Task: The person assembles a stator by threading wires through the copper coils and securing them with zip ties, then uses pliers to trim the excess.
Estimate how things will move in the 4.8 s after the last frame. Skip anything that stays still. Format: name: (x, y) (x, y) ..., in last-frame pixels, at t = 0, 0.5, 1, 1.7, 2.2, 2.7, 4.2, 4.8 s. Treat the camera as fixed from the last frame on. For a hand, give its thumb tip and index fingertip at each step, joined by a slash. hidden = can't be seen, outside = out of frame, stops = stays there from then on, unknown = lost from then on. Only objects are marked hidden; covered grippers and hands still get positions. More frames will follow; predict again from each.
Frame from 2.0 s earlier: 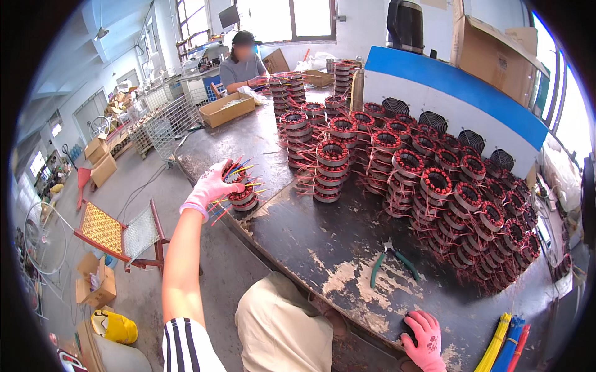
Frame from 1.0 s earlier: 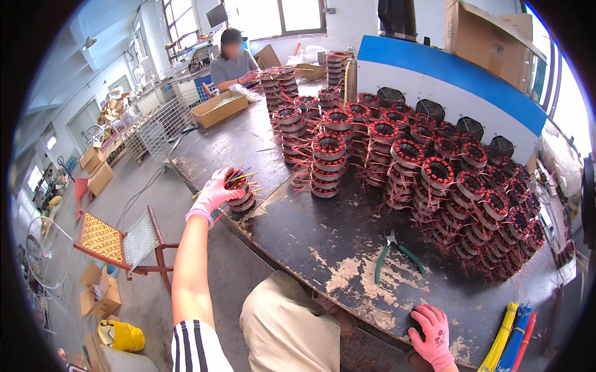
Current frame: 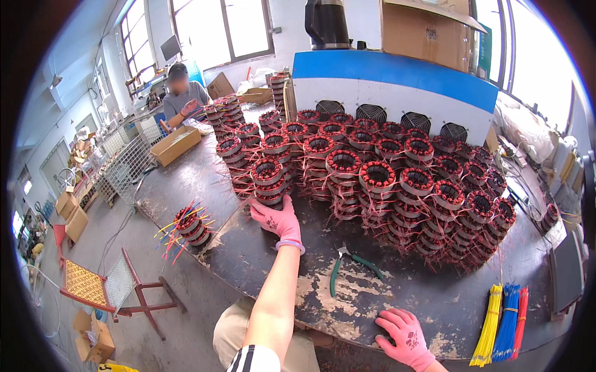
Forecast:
stack of copper-wound stators: (269, 186) (268, 186) (299, 216) (314, 234) stops
copper-wound stator ring: (266, 171) (266, 171) (300, 201) (317, 208) (407, 339) (400, 337) (401, 344) (395, 344)
left hand: (287, 196)/(249, 200) (287, 196)/(249, 193) (315, 233)/(279, 214) (312, 213)/(311, 199) (374, 347)/(384, 334) (374, 351)/(390, 338) (393, 322)/(401, 313) (393, 334)/(399, 327)
right hand: (378, 339)/(379, 321) (377, 340)/(378, 322) (377, 336)/(379, 319) (385, 345)/(392, 330) (475, 352)/(480, 359) (491, 362)/(492, 367) (395, 319)/(391, 324) (413, 341)/(412, 333)

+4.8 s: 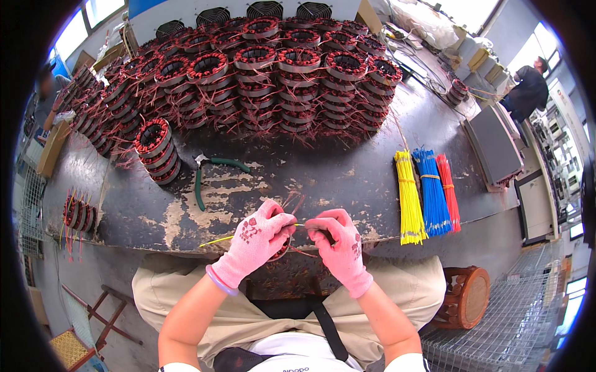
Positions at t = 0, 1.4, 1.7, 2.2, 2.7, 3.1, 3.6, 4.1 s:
copper-wound stator ring: (276, 244) (265, 229) stops
left hand: (290, 231)/(292, 220) (299, 240)/(300, 233) (300, 240)/(300, 234) (299, 242)/(301, 235) (300, 243)/(301, 236) (300, 245)/(302, 239) (295, 242)/(298, 235) (298, 243)/(297, 236)
right hand: (316, 231)/(310, 223) (313, 237)/(310, 240) (313, 233)/(316, 235) (311, 244)/(309, 239) (310, 241)/(315, 238) (315, 243)/(313, 249) (312, 247)/(316, 237) (313, 243)/(316, 225)

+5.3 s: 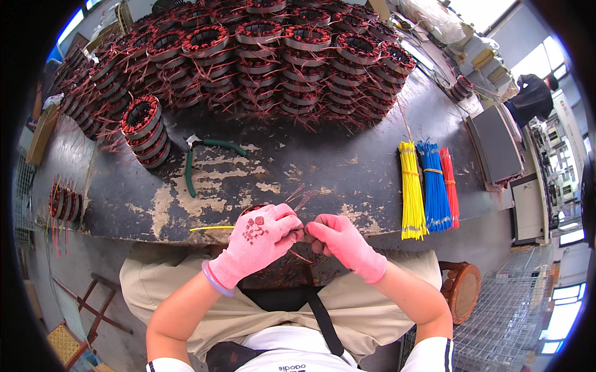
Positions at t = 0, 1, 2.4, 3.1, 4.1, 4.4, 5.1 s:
copper-wound stator ring: (258, 218) (268, 233) (275, 241) (268, 237) (260, 222) stops
yellow lead wire: (226, 227) (238, 226) (287, 233) (227, 221) (231, 222) stops
left hand: (294, 236)/(296, 229) (274, 217)/(280, 204) (279, 223)/(292, 216) (286, 222)/(288, 212) (297, 229)/(296, 221) stops
right hand: (307, 231)/(311, 238) (322, 237)/(319, 219) (328, 223)/(328, 212) (307, 225)/(307, 216) (305, 214)/(303, 207) (311, 234)/(309, 210) (310, 237)/(307, 225)

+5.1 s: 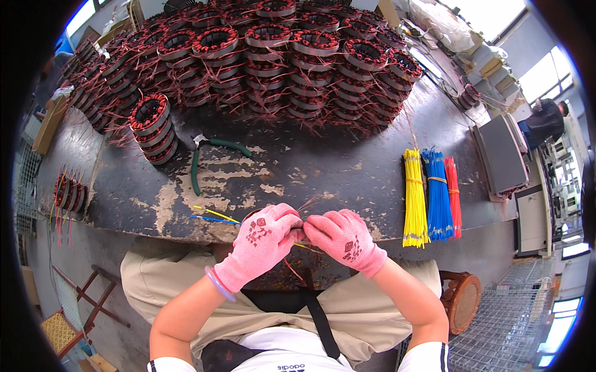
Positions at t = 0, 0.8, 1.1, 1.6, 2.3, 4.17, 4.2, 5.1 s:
copper-wound stator ring: (260, 223) (261, 224) (260, 225) (261, 225) (260, 226) (269, 240) (270, 240) (259, 236)
yellow lead wire: (234, 220) (235, 221) (234, 221) (236, 221) (235, 221) (230, 211) (220, 209) (233, 219)
blue lead wire: (233, 222) (233, 223) (232, 224) (233, 224) (233, 225) (221, 221) (208, 237) (263, 229)
left hand: (296, 234)/(296, 226) (295, 235)/(297, 228) (296, 236)/(298, 229) (297, 237)/(299, 231) (294, 240)/(296, 234) (285, 233)/(290, 220) (280, 228)/(287, 214) (265, 219)/(274, 204)
right hand: (311, 240)/(308, 228) (310, 234)/(304, 233) (312, 235)/(309, 225) (310, 239)/(309, 233) (344, 226)/(345, 234) (314, 240)/(299, 227) (313, 239)/(299, 228) (451, 228)/(452, 232)

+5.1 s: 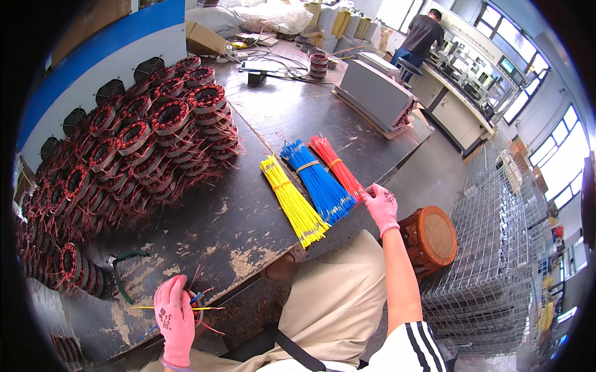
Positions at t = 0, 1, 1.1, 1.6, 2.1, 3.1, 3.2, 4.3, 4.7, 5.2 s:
copper-wound stator ring: (188, 310) (172, 307) (172, 307) (192, 303) (190, 303) hidden hidden hidden hidden hidden
yellow lead wire: (163, 308) (137, 300) (137, 300) (151, 299) (152, 296) (157, 296) stops
blue lead wire: (188, 303) (192, 292) (192, 292) (162, 314) (159, 310) (164, 307) stops
red lead wire: (343, 171) (160, 307) (149, 312) (165, 319) (160, 312) (164, 311) stops
left hand: (183, 295)/(182, 280) (200, 304)/(194, 296) (177, 299)/(172, 290) (182, 280)/(177, 264) (199, 289)/(193, 282) (208, 289)/(202, 283) (207, 289)/(202, 283) (206, 292)/(205, 286) stops
right hand: (362, 192)/(367, 194) (243, 308)/(236, 298) (228, 282)/(226, 272) (199, 278)/(199, 276) (214, 276)/(206, 272) (216, 282)/(206, 266) (218, 284)/(208, 270) (221, 286)/(217, 284) (221, 284)/(221, 283) (217, 292)/(211, 281)

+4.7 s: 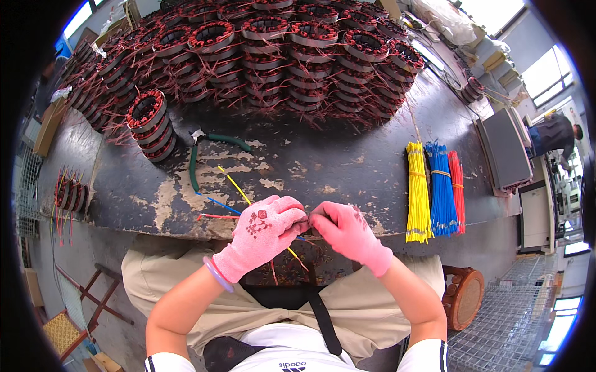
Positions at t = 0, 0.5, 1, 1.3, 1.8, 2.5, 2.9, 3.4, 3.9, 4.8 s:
yellow lead wire: (248, 201) (247, 201) (246, 201) (247, 202) (250, 201) (234, 201) (235, 200) (236, 201) (237, 201) (250, 221)
blue lead wire: (236, 212) (235, 212) (235, 212) (237, 212) (239, 211) (222, 210) (225, 210) (225, 210) (226, 211) (265, 223)
red lead wire: (234, 218) (233, 217) (233, 217) (235, 217) (236, 217) (224, 218) (224, 217) (222, 217) (223, 216) (263, 218)
left hand: (296, 227)/(300, 221) (297, 226)/(300, 220) (301, 228)/(300, 221) (298, 229)/(300, 223) (296, 230)/(302, 226) (283, 226)/(286, 221) (285, 227)/(287, 221) (287, 228)/(289, 222) (290, 229)/(288, 221) (265, 255)/(274, 201)
right hand: (312, 227)/(312, 225) (308, 232)/(310, 219) (313, 227)/(314, 217) (314, 226)/(316, 217) (317, 230)/(313, 234) (337, 246)/(346, 243) (301, 227)/(300, 216) (303, 229)/(310, 227) (304, 231)/(297, 218) (304, 213)/(298, 198)

